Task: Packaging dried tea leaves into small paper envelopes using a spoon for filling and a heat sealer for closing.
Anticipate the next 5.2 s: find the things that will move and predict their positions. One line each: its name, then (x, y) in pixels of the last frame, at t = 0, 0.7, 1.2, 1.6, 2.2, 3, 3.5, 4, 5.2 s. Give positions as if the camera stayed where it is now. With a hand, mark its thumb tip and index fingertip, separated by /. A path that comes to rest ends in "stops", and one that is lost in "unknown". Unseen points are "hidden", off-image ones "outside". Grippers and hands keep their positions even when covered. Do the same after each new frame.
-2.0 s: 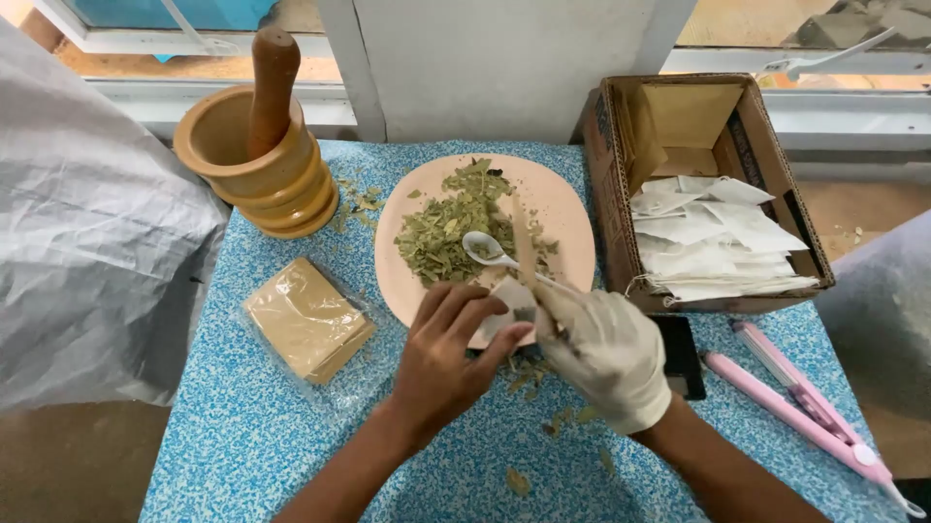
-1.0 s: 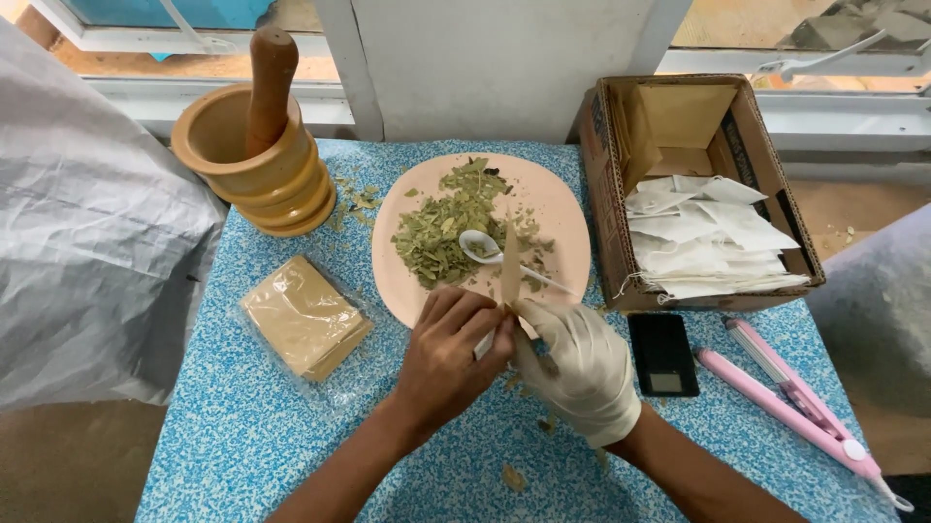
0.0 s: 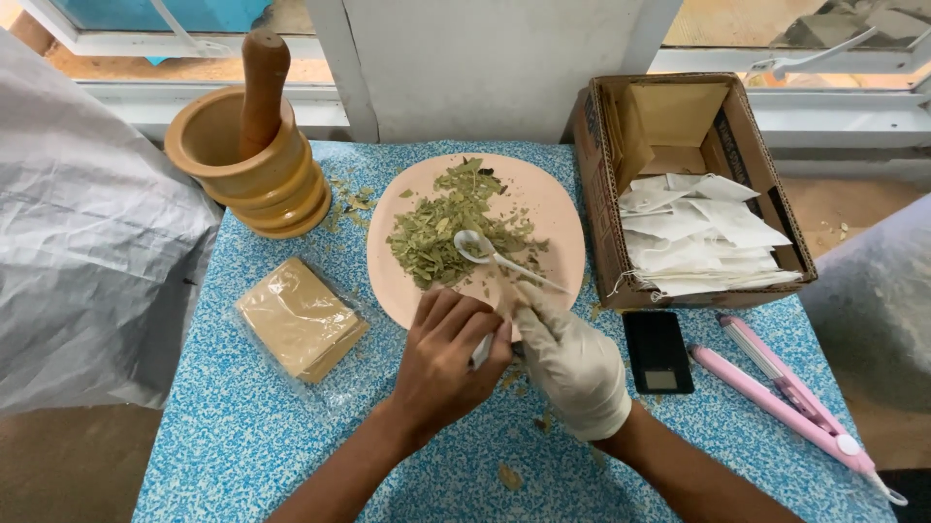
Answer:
brown paper envelope: (506, 296) (522, 284) (522, 276) (516, 308) (515, 312) (516, 314) (522, 318) (514, 321) (518, 338)
filled white tea bag: (482, 350) hidden hidden hidden hidden hidden hidden hidden (425, 241)
left hand: (511, 325)/(504, 331) (463, 280)/(466, 297) (451, 273)/(463, 291) (453, 272)/(466, 286) (454, 272)/(467, 298) (449, 283)/(448, 315) (461, 285)/(455, 320) (438, 269)/(455, 298) (463, 287)/(451, 253)
right hand: (531, 325)/(523, 299) (569, 303)/(569, 287) (558, 294)/(563, 252) (555, 324)/(546, 293) (549, 325)/(545, 305) (530, 329)/(539, 316) (530, 336)/(545, 325) (528, 354)/(532, 320) (517, 343)/(517, 322)

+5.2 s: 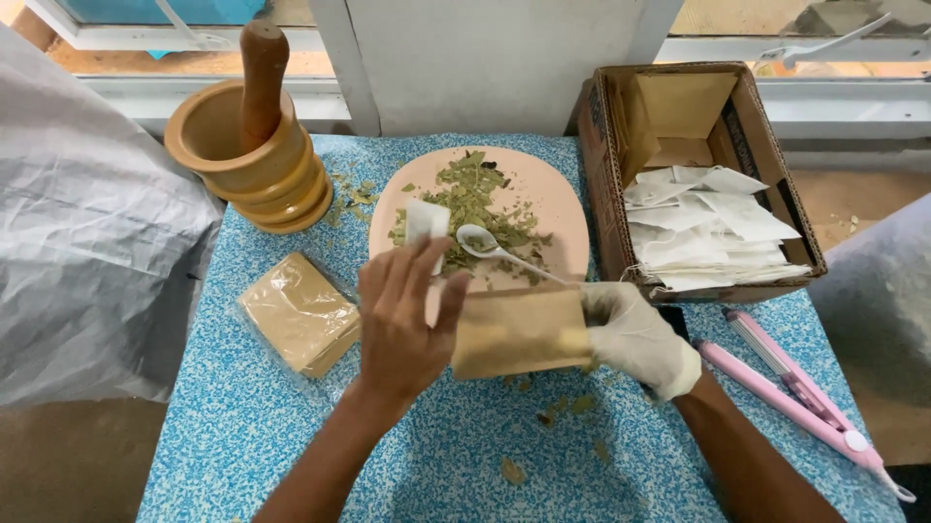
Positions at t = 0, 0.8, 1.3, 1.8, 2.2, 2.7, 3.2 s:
brown paper envelope: (521, 330) (482, 344) (487, 351) (442, 319) (450, 325) stops
filled white tea bag: (426, 232) (547, 290) (552, 299) (567, 276) (547, 294) (541, 297) (541, 302)
left hand: (465, 279)/(453, 245) (551, 403)/(536, 294) (558, 428)/(551, 315) (540, 351)/(490, 264) (549, 348)/(489, 263) (545, 343)/(483, 267) (550, 351)/(489, 268)
right hand: (519, 335)/(520, 314) (532, 357)/(501, 339) (543, 326)/(536, 284) (558, 267)/(574, 256) (541, 288)/(559, 281) (539, 307)/(558, 288) (532, 315)/(547, 298)

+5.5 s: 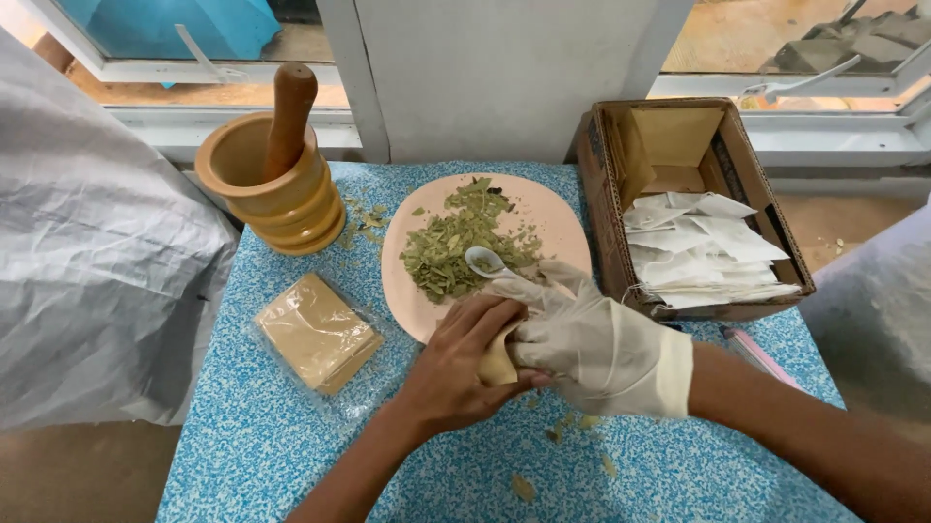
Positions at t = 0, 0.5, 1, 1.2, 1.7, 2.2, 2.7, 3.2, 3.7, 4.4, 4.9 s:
brown paper envelope: (495, 357) (495, 356) (484, 334) (463, 314) (494, 330) (488, 319) (511, 345) (514, 344) (511, 354) (510, 351) (503, 343)
left hand: (548, 384)/(529, 305) (548, 387)/(529, 303) (536, 366)/(506, 280) (516, 338)/(477, 249) (486, 292)/(475, 260) (533, 350)/(485, 251) (554, 392)/(518, 272) (553, 390)/(520, 275) (560, 395)/(525, 297) (556, 393)/(519, 294) (545, 392)/(501, 277)
right hand: (539, 349)/(518, 324) (547, 324)/(540, 273) (546, 343)/(504, 319) (495, 380)/(478, 295) (497, 314)/(496, 282) (537, 321)/(500, 302) (528, 308)/(511, 301) (532, 317)/(524, 281) (517, 331)/(500, 292) (516, 330)/(490, 302) (534, 309)/(492, 279)

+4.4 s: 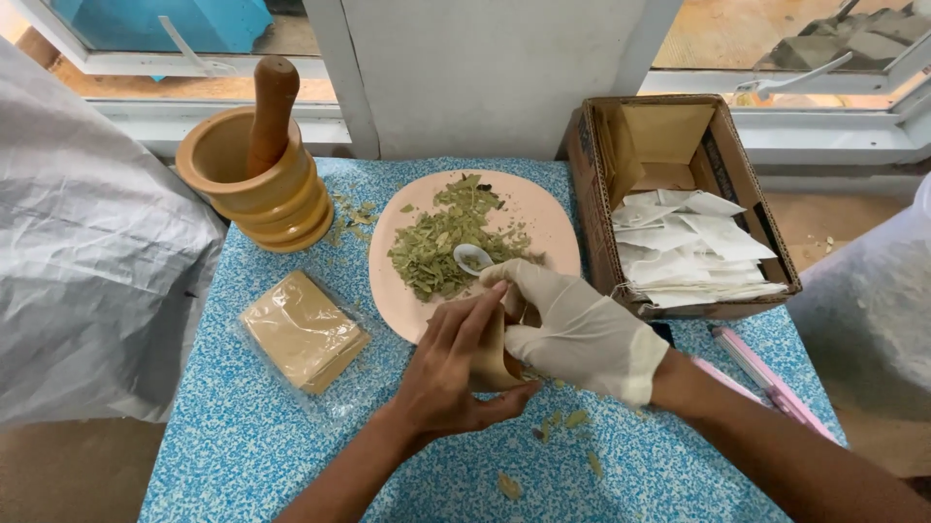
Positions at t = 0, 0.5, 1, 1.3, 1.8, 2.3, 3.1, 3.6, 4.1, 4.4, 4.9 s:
brown paper envelope: (492, 350) (485, 342) (475, 321) (496, 356) (498, 358) (502, 357) (490, 329) (492, 331) (495, 347) (493, 349) (500, 356)
pink heat sealer: (774, 391) (774, 391) (774, 391) (774, 391) (774, 391) (774, 391) (769, 406) (752, 369) (547, 316) (533, 308) (552, 324)
left hand: (538, 391)/(500, 293) (527, 390)/(483, 276) (519, 366)/(465, 265) (485, 308)/(483, 297) (498, 307)/(487, 332) (496, 316)/(496, 322) (471, 296)/(480, 299) (473, 299)/(484, 298) (482, 316)/(492, 297) (483, 306)/(491, 311) (493, 315)/(502, 320)
right hand: (498, 329)/(472, 301) (515, 308)/(474, 278) (478, 343)/(465, 288) (505, 318)/(495, 302) (515, 309)/(510, 303) (540, 321)/(536, 307) (738, 413)/(773, 367) (729, 390)/(744, 306) (545, 332)/(531, 276) (525, 326)/(518, 286) (538, 340)/(532, 304)

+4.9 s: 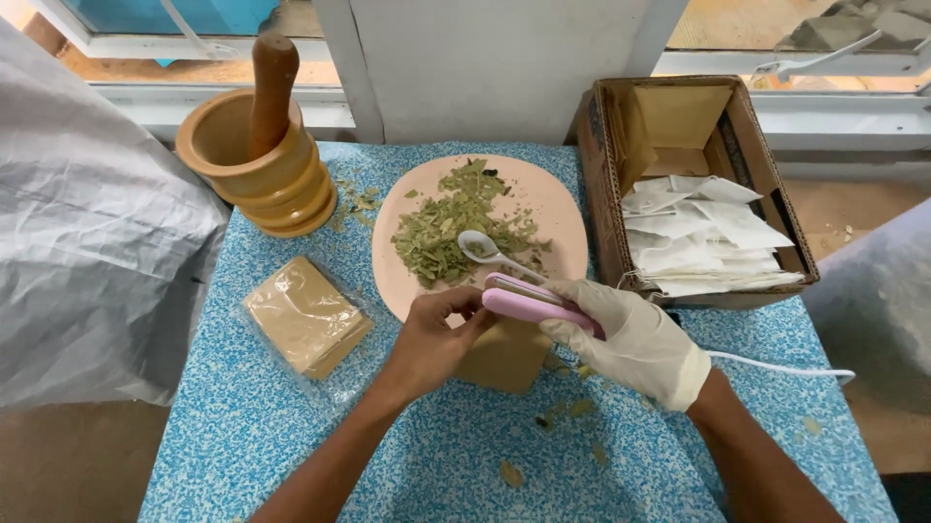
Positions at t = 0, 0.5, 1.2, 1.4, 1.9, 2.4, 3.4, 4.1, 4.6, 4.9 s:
left hand: (499, 302)/(508, 307) (497, 301)/(510, 306) (496, 296)/(506, 304) (499, 303)/(507, 306) (506, 309)/(506, 311) (518, 312)/(504, 330) (518, 311)/(502, 330) (521, 310)/(510, 327) (524, 312)/(513, 331) (520, 312)/(503, 332)

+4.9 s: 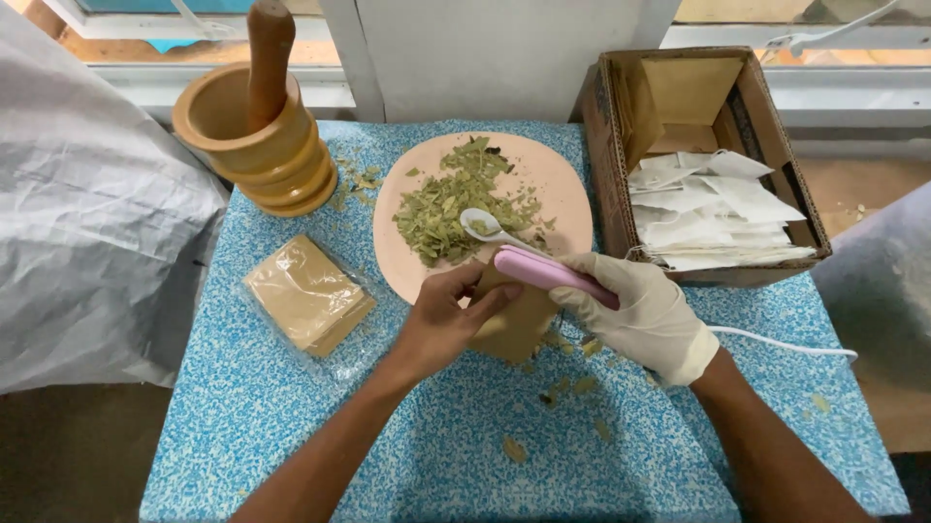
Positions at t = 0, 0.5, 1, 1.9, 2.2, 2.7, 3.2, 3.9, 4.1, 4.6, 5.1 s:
left hand: (524, 287)/(506, 308) (527, 283)/(507, 308) (524, 285)/(503, 308) (526, 286)/(511, 305) (515, 283)/(513, 272) (494, 271)/(495, 273) stops
right hand: (551, 297)/(554, 270) (552, 297)/(554, 271) (553, 297)/(555, 271) (548, 299)/(547, 274) (546, 299)/(546, 273) (553, 294)/(555, 267) (563, 285)/(570, 255) stops

